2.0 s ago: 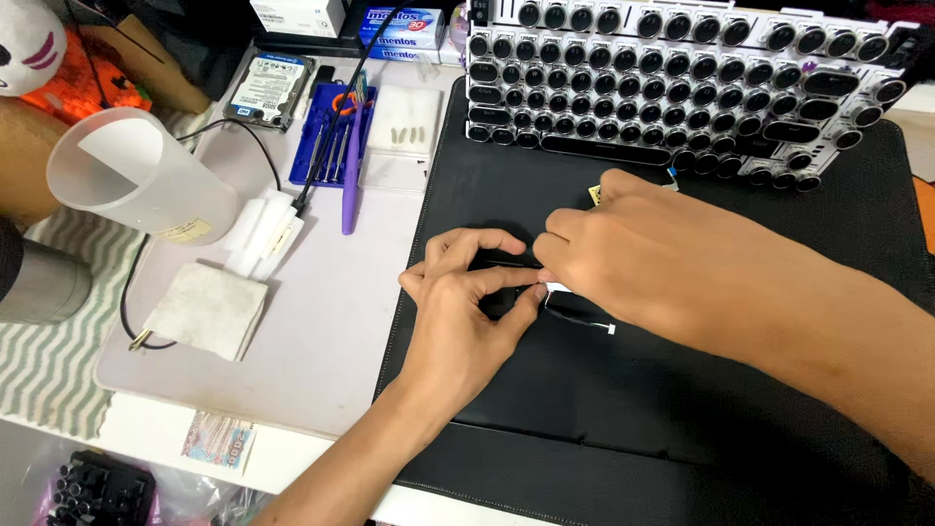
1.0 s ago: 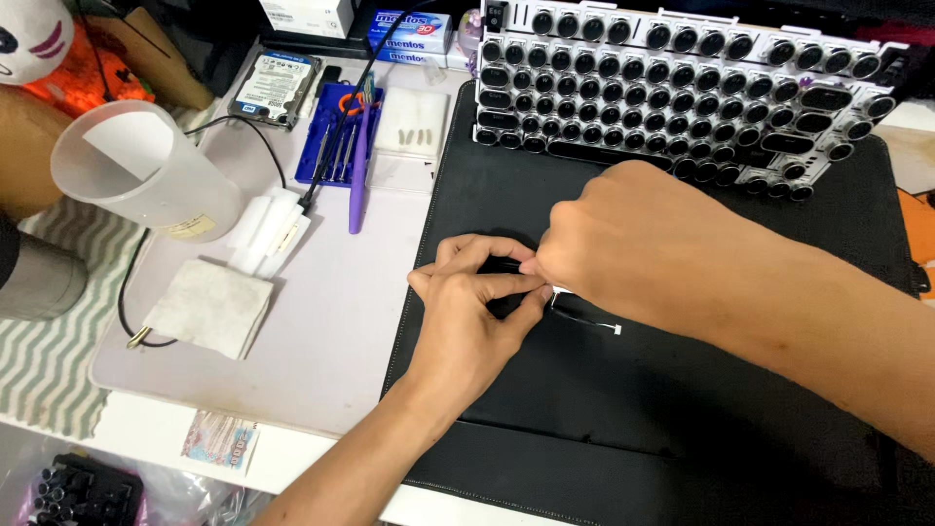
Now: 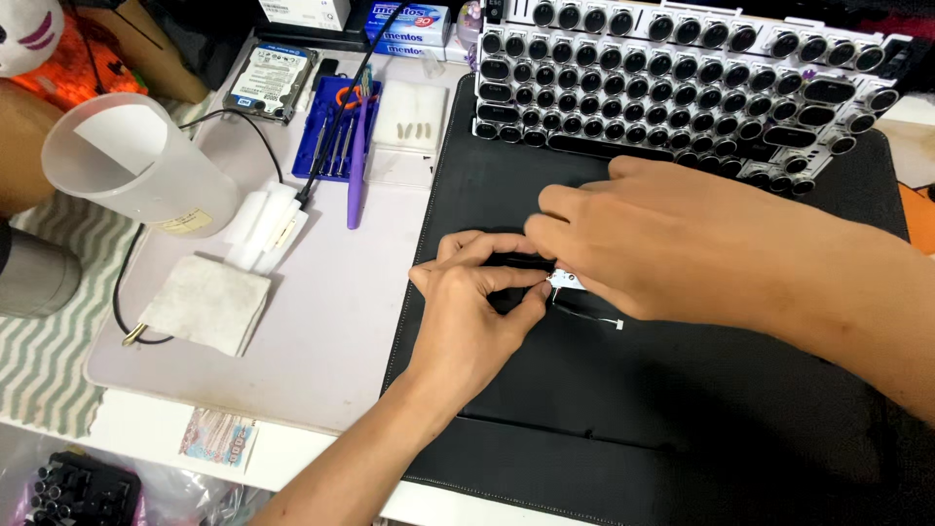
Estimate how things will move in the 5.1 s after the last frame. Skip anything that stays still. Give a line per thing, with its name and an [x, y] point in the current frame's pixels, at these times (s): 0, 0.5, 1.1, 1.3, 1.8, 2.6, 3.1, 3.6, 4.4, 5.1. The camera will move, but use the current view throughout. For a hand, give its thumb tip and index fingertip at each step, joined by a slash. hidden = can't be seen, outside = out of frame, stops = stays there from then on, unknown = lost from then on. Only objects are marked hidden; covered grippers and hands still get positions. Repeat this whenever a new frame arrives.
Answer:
small metal screwdriver: hidden hidden hidden hidden hidden [819, 256] [815, 259] [901, 241] [864, 242] hidden
yellow circuit board with white ribbon cable: [697, 189] [697, 189] [697, 189] [697, 189] [697, 189] [697, 189] [697, 189] [679, 193] [811, 217] [832, 247]
left hand: [548, 290]/[557, 281] [547, 289]/[555, 282] [548, 287]/[560, 277] [548, 287]/[561, 275] [552, 289]/[562, 279] [565, 284]/[572, 281] [479, 146]/[482, 151] [619, 191]/[617, 193] [753, 223]/[769, 209] [442, 151]/[451, 149]
right hand: [572, 253]/[587, 262] [546, 270]/[636, 272] [539, 263]/[622, 260] [567, 238]/[615, 259] [585, 254]/[597, 277] [811, 259]/[790, 258] [800, 259]/[788, 251] [889, 245]/[875, 241] [848, 272]/[839, 225] [850, 253]/[842, 221]

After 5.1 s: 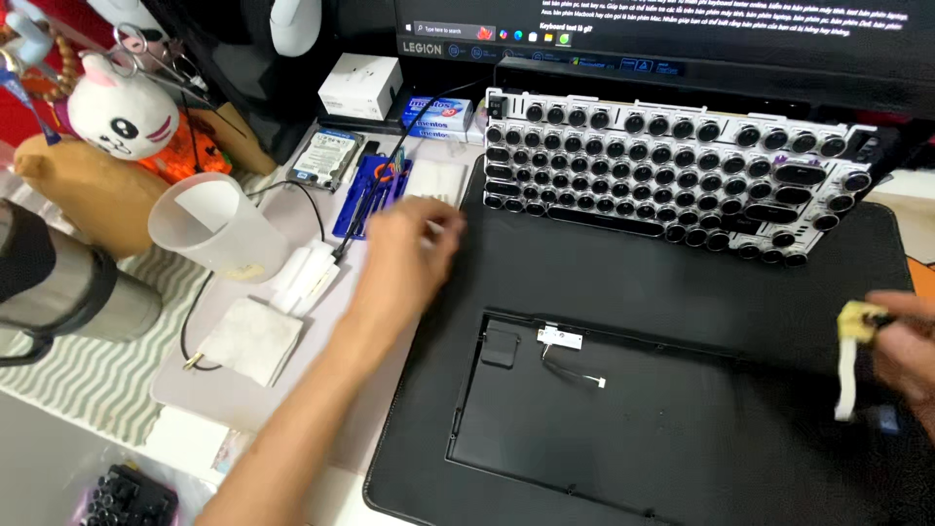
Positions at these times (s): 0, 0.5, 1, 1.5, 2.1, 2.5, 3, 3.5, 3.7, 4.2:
small metal screwdriver: hidden hidden [811, 380] [782, 385] [762, 381] [848, 363] [832, 437] outside [809, 468] [895, 408]
yellow circuit board with white ribbon cable: [858, 323] [771, 301] [744, 381] [736, 381] [718, 380] [727, 383] stops
left hand: [455, 224]/[462, 223] [446, 221]/[447, 222] [451, 225]/[455, 223] [452, 225]/[454, 224] [440, 220]/[429, 230] [434, 218]/[425, 206] [692, 490]/[673, 493] [766, 476]/[778, 482] [765, 421]/[761, 438] [721, 361]/[728, 366]
right hand: [878, 330]/[869, 297] [795, 319]/[793, 289] [767, 396]/[746, 362] [748, 395]/[738, 366] [739, 391]/[730, 377] [807, 373]/[797, 340] [741, 496]/[715, 483] [784, 494]/[781, 479] [788, 430]/[767, 415] [875, 392]/[862, 389]

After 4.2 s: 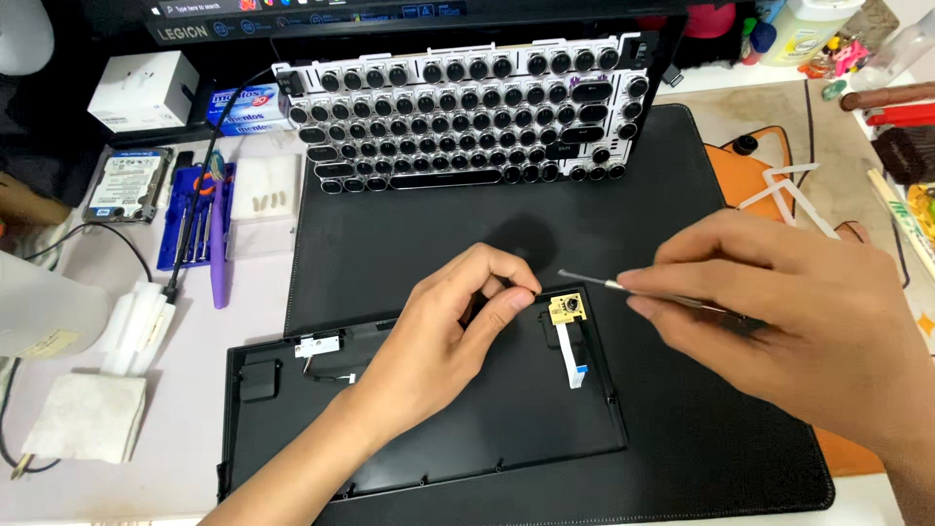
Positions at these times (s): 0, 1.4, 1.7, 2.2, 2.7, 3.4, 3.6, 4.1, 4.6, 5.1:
small metal screwdriver: [657, 295] [601, 255] hidden hidden hidden hidden hidden hidden hidden hidden
left hand: [525, 296]/[533, 299] [560, 291]/[568, 286] [528, 303]/[570, 294] [525, 306]/[568, 297] [552, 313]/[572, 294] [566, 323]/[566, 301] [565, 323]/[571, 297] [538, 315]/[536, 288] [264, 241]/[268, 233] [283, 240]/[288, 233]
right hand: [645, 286]/[631, 287] [657, 243]/[614, 273] [641, 251]/[626, 292] [649, 260]/[623, 295] [635, 254]/[633, 301] [628, 255]/[600, 271] [628, 248]/[606, 278] [556, 296]/[589, 279] [555, 291]/[614, 282] [591, 275]/[617, 291]

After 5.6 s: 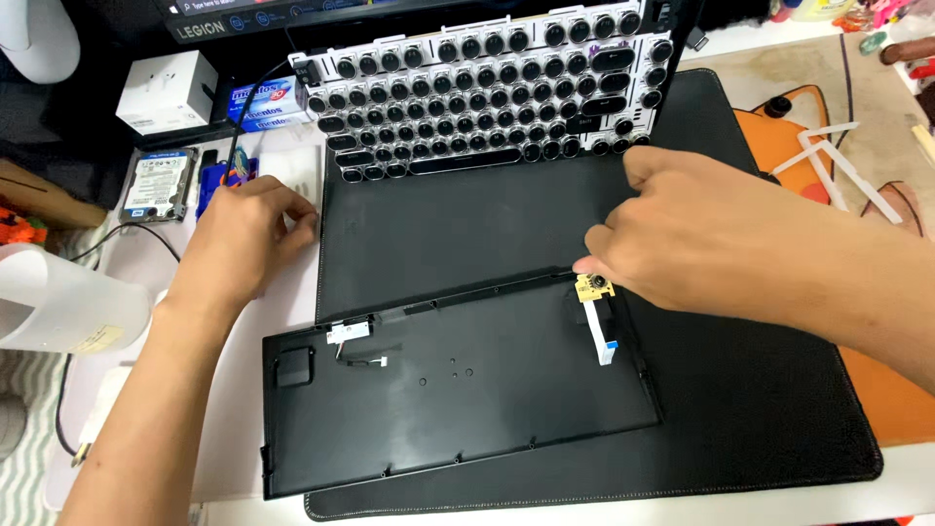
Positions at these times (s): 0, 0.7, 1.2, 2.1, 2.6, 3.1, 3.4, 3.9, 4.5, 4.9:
small metal screwdriver: hidden [673, 251] [680, 246] [745, 238] [746, 270] [713, 281] [696, 289] [691, 280] stops
left hand: [301, 222]/[308, 219] [312, 224]/[310, 222] [288, 222]/[303, 224] [559, 303]/[580, 293] [604, 304]/[627, 264] [618, 298]/[651, 259] [610, 280]/[663, 246] [613, 282]/[680, 215] [616, 278]/[700, 226] [614, 283]/[687, 224]
right hand: [579, 267]/[673, 269] [672, 252]/[734, 251] [673, 243]/[706, 252] [712, 245]/[740, 231] [730, 272]/[700, 284] [694, 280]/[676, 287] [670, 291]/[662, 297] [656, 284]/[674, 267] [656, 290]/[672, 278] [658, 293]/[685, 281]

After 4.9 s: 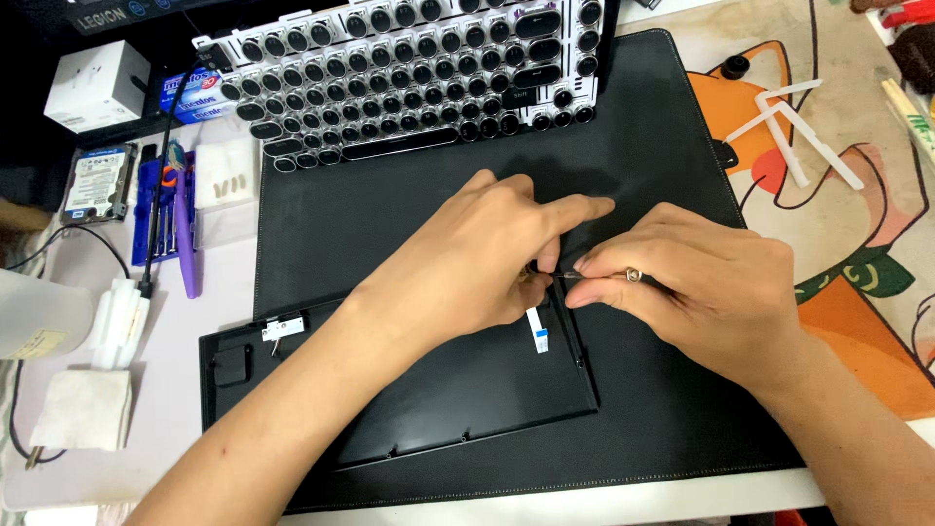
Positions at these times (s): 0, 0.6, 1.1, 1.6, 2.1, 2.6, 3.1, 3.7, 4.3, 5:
black keyboard bottom case: [406, 371] [406, 371] [406, 371] [406, 371] [406, 371] [406, 371] [406, 371] [396, 367] [396, 365] [377, 375]
small metal screwdriver: [599, 275] [599, 264] [598, 262] [595, 264] [580, 255] [544, 239] [537, 265] [535, 266] [539, 262] [610, 237]
left hand: [537, 275]/[608, 209] [540, 274]/[611, 206] [516, 276]/[606, 209] [516, 276]/[607, 215] [510, 271]/[598, 217] [514, 280]/[538, 258] [523, 287]/[536, 264] [399, 322]/[415, 267] [374, 326]/[382, 290] [174, 411]/[149, 369]
right hand: [564, 289]/[590, 275] [574, 275]/[587, 262] [575, 274]/[588, 258] [570, 277]/[583, 258] [567, 251]/[572, 252] [518, 282]/[541, 238] [546, 252]/[560, 235] [544, 262]/[572, 264] [546, 271]/[564, 251] [571, 248]/[580, 241]

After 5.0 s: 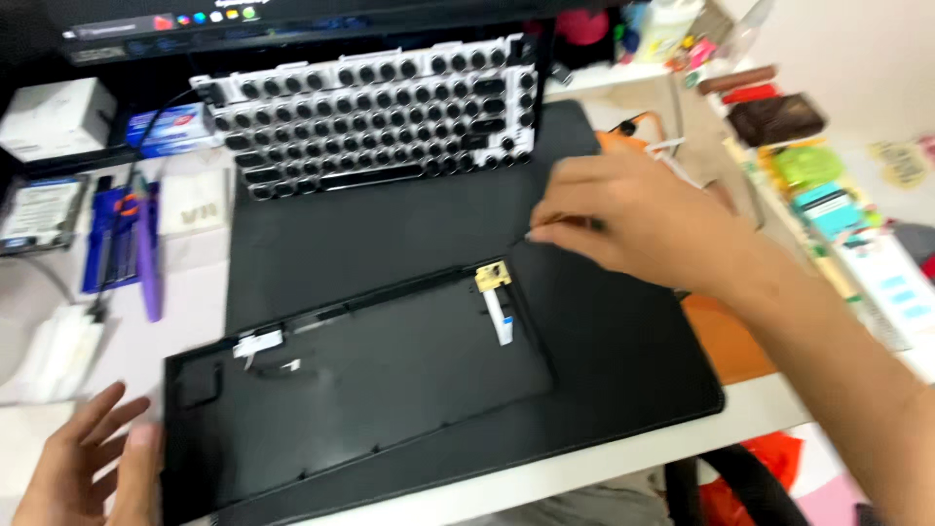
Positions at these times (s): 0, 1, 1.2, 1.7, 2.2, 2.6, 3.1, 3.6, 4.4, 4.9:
black keyboard bottom case: [355, 383] [422, 357] [443, 347] [429, 344] stops
white keyboard assembly with round black keys: [375, 117] [375, 117] [375, 117] [375, 117] [375, 117] [371, 121] [384, 200] [307, 183] [66, 156] [79, 72]
black foam sheet: hidden hidden hidden hidden hidden hidden [332, 56] [332, 56] [332, 56] [447, 152]
left hand: [147, 423]/[116, 383] [197, 411]/[196, 345] [184, 418]/[198, 375] [46, 427]/[61, 409] [228, 141]/[148, 96] [265, 165]/[177, 111] [249, 248]/[219, 214] [126, 214]/[71, 204] outside outside
right hand: [535, 232]/[540, 229] [597, 281]/[578, 254] [611, 262]/[598, 242] [592, 252]/[579, 233] [540, 99]/[538, 79] [524, 121]/[543, 76] [540, 204]/[526, 168] [516, 149]/[533, 146] [488, 149]/[524, 124] [616, 165]/[560, 121]

